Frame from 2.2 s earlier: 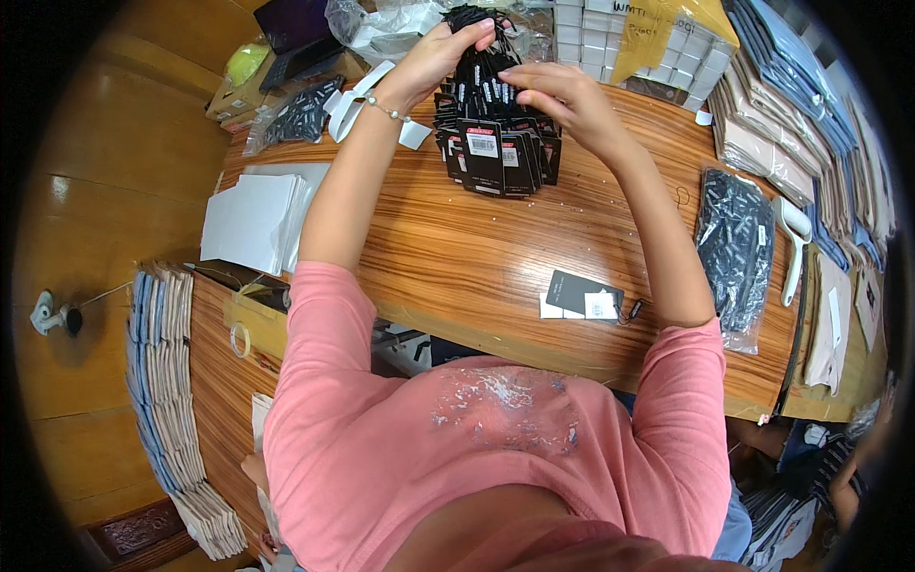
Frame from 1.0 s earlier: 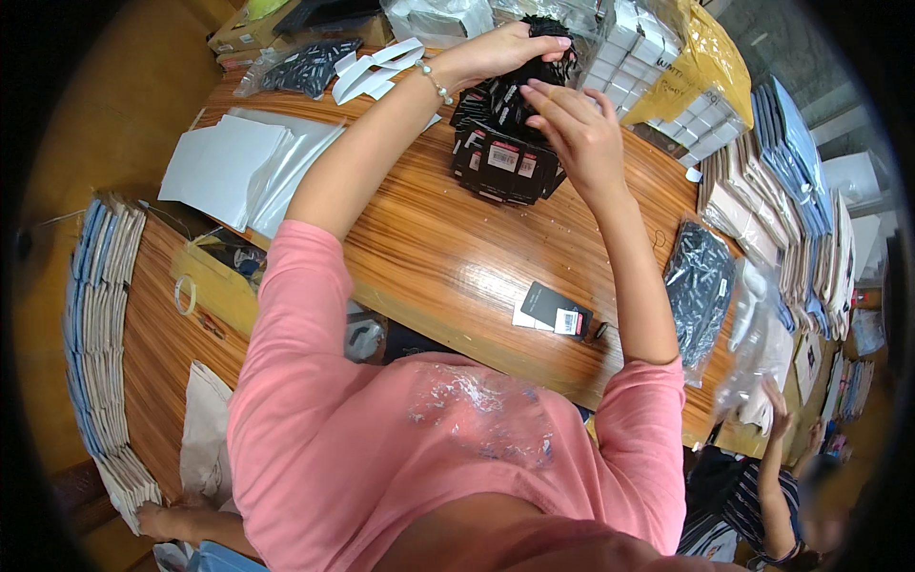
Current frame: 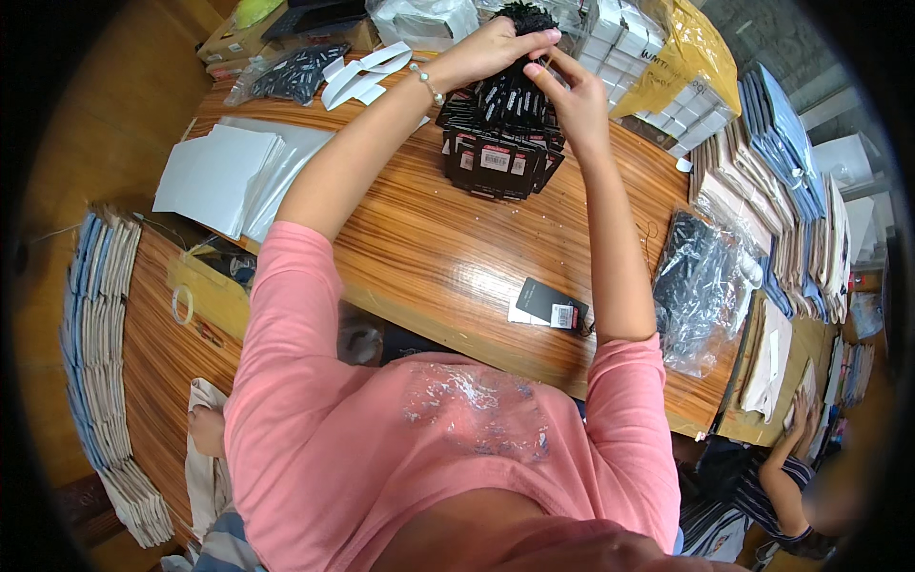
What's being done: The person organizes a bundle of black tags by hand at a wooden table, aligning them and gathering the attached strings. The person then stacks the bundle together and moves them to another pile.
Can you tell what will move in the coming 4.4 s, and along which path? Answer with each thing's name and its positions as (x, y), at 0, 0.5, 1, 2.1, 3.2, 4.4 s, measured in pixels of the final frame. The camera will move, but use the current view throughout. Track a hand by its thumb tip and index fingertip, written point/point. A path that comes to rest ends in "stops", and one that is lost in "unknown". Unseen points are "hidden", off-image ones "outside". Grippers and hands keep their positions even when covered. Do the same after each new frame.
bundle of black tags with strings: (505, 129) (506, 125) (506, 129) (504, 133) (507, 147) (510, 142)
left hand: (555, 41)/(527, 63) (564, 32)/(562, 42) outside/(547, 14) (514, 51)/(522, 46) (520, 64)/(516, 68) (491, 102)/(472, 92)
right hand: (526, 69)/(533, 58) (524, 51)/(517, 48) (515, 43)/(505, 50) (513, 61)/(500, 70) (505, 79)/(493, 87) (547, 61)/(532, 48)

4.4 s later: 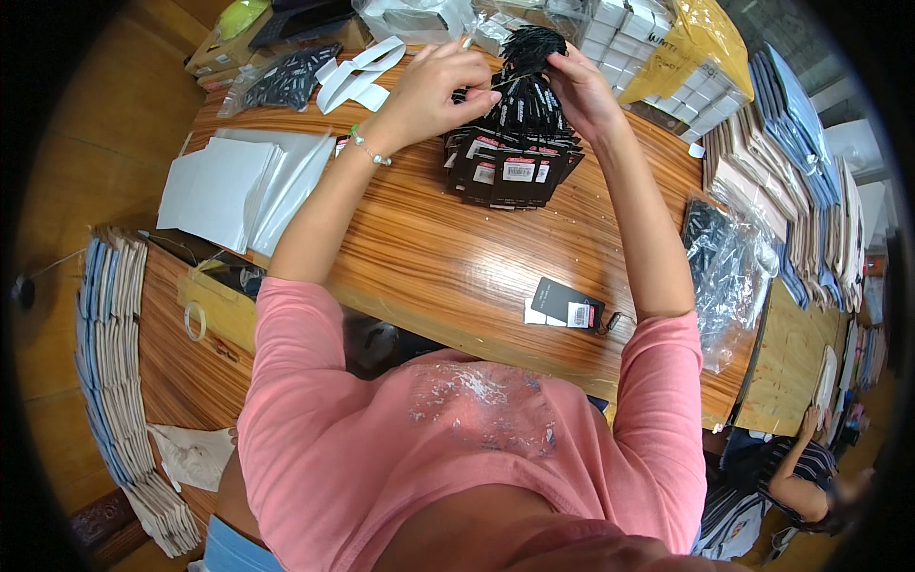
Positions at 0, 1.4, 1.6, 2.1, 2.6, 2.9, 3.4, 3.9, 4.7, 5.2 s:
left hand: (491, 98)/(471, 89) (510, 99)/(490, 91) (510, 96)/(490, 90) (502, 45)/(514, 32) (529, 68)/(529, 53) (542, 74)/(538, 63) (545, 71)/(535, 65) (544, 72)/(535, 59) (546, 69)/(530, 57) (544, 67)/(529, 54)
right hand: (548, 51)/(531, 37) (552, 30)/(543, 45) (562, 31)/(546, 41) (543, 39)/(533, 55) (530, 27)/(524, 24) (534, 16)/(520, 17) (606, 34)/(607, 28) (551, 57)/(556, 55) stops

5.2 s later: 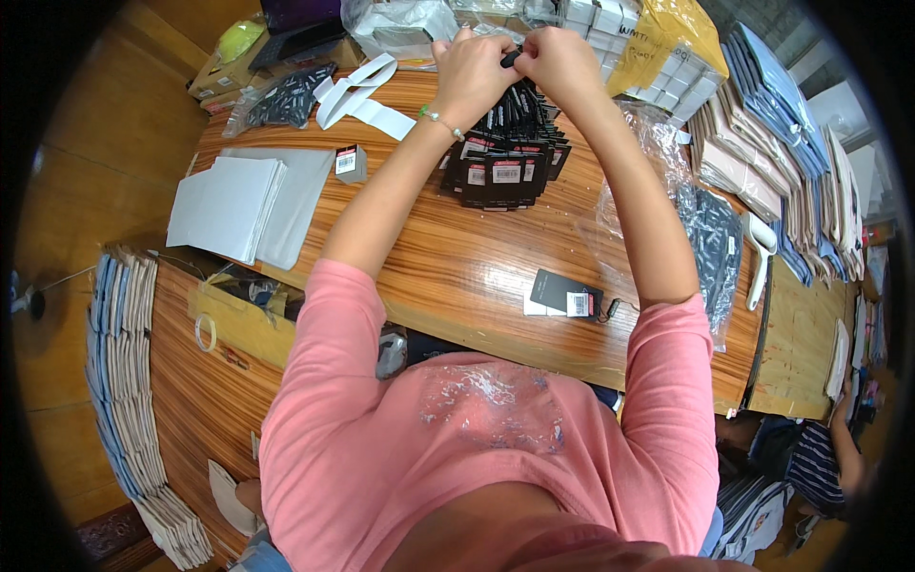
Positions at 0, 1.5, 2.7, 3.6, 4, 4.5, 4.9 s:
bundle of black tags with strings: (506, 146) (507, 131) (505, 135) (506, 151) (513, 116) (632, 187) (728, 274)
left hand: (523, 68)/(508, 57) (476, 30)/(490, 30) outside/(525, 4) (446, 97)/(445, 88) (459, 81)/(434, 54) (469, 128)/(454, 103) (622, 226)/(634, 221)
right hand: (527, 55)/(534, 56) (542, 51)/(537, 57) (495, 71)/(500, 55) (518, 63)/(510, 53) (553, 27)/(545, 12) unknown

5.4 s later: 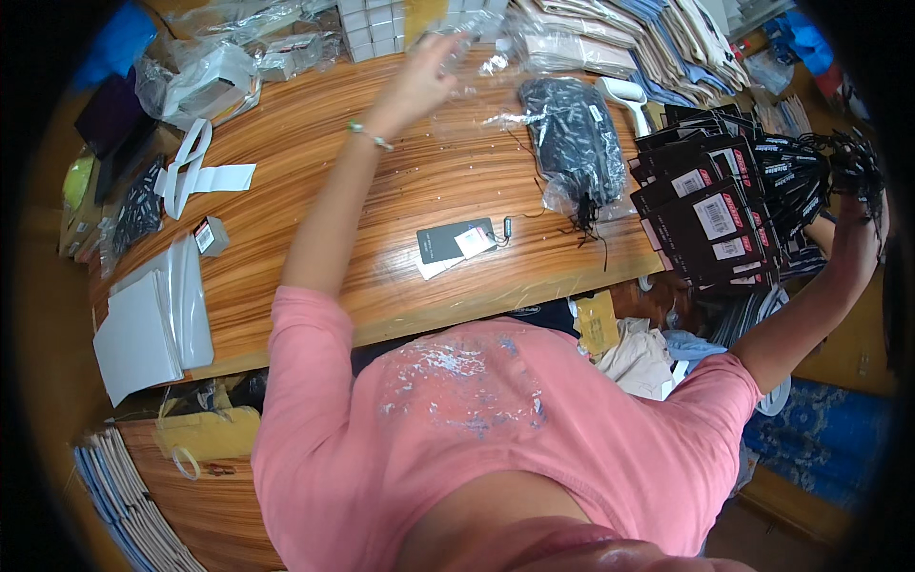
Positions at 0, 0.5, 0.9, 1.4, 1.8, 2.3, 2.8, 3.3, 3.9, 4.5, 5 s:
bundle of black tags with strings: (729, 193) (596, 120) (375, 88) (340, 93) (383, 82) (368, 103) (375, 107) (372, 111) (354, 76) (438, 40) (513, 61)
empty clear plastic bag: (479, 74) (283, 90) (228, 117) (211, 141) (218, 120) (242, 110) (230, 119) (232, 123) (224, 126) (288, 115) (351, 99)
left hand: (442, 75)/(462, 36) (258, 92)/(273, 66) (210, 107)/(221, 84) (199, 113)/(208, 98) (207, 108)/(219, 92) (209, 107)/(220, 91) (213, 101)/(222, 88) (211, 104)/(219, 94) (207, 108)/(216, 95) (279, 94)/(282, 82) (362, 100)/(378, 70)
right hand: (860, 175)/(862, 153) (779, 58)/(770, 30) outside outside outside outside (436, 38)/(418, 31) (429, 40)/(412, 34) outside outside outside

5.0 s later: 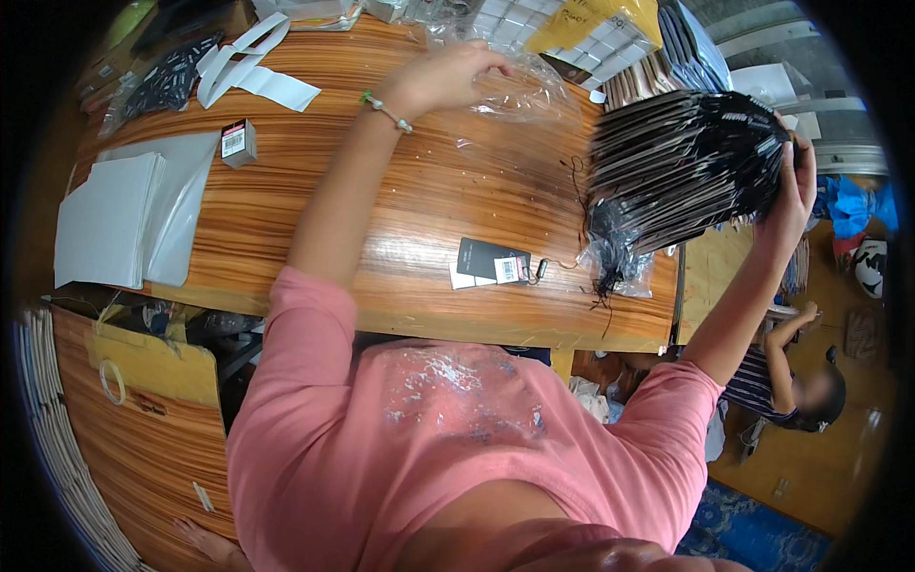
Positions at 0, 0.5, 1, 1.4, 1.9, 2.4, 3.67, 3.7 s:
bundle of black tags with strings: (683, 164) (668, 61) (585, 8) (672, 64) (778, 269) (702, 449) (607, 407) (605, 404)
empty clear plastic bag: (508, 89) (539, 129) (584, 163) (594, 154) (630, 203) (613, 385) hidden hidden
left hand: (478, 86)/(507, 67) (534, 123)/(545, 75) (571, 140)/(577, 139) (573, 125)/(584, 125) (680, 271)/(703, 201) (628, 440)/(659, 400) (550, 368)/(559, 362) (549, 365)/(556, 360)
right hand: (787, 143)/(780, 125) (793, 58)/(786, 45) (753, 10)/outside (792, 113)/(787, 107) (845, 349)/(849, 338) (768, 498)/(776, 484) (643, 459)/(645, 452) (634, 460)/(638, 453)

